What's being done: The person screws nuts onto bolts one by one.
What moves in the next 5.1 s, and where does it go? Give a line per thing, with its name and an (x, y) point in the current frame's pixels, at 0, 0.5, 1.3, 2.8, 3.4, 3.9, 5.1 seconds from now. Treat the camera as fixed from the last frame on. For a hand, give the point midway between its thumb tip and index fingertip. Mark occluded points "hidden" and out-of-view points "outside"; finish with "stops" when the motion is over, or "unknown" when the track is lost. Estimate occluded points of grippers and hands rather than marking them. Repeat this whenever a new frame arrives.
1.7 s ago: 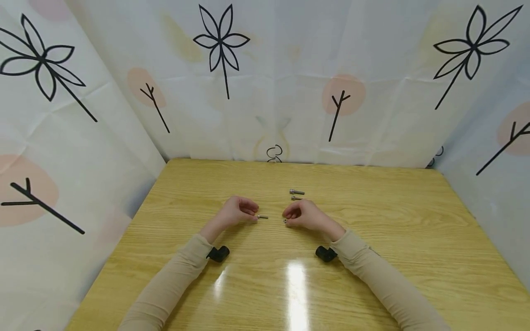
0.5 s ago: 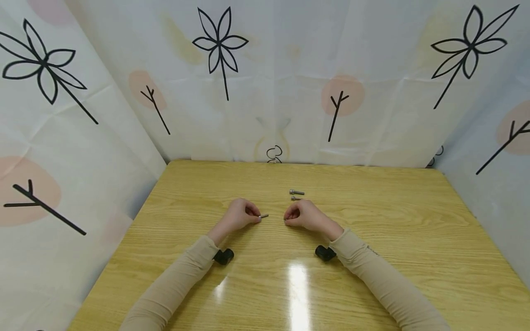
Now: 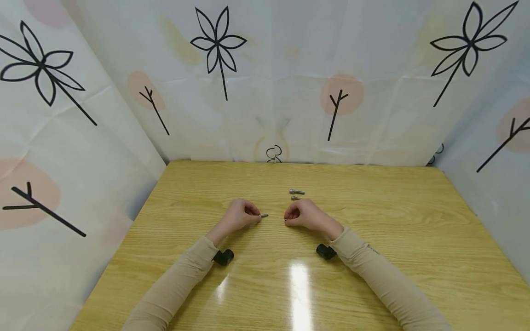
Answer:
metal bolt: (263, 216) (263, 213) (290, 191) stops
small metal nut: (286, 220) (287, 218) (295, 188) (297, 190) stops
left hand: (259, 219) (260, 215) (286, 192) (289, 192) stops
right hand: (283, 223) (285, 222) (296, 188) (297, 189) stops

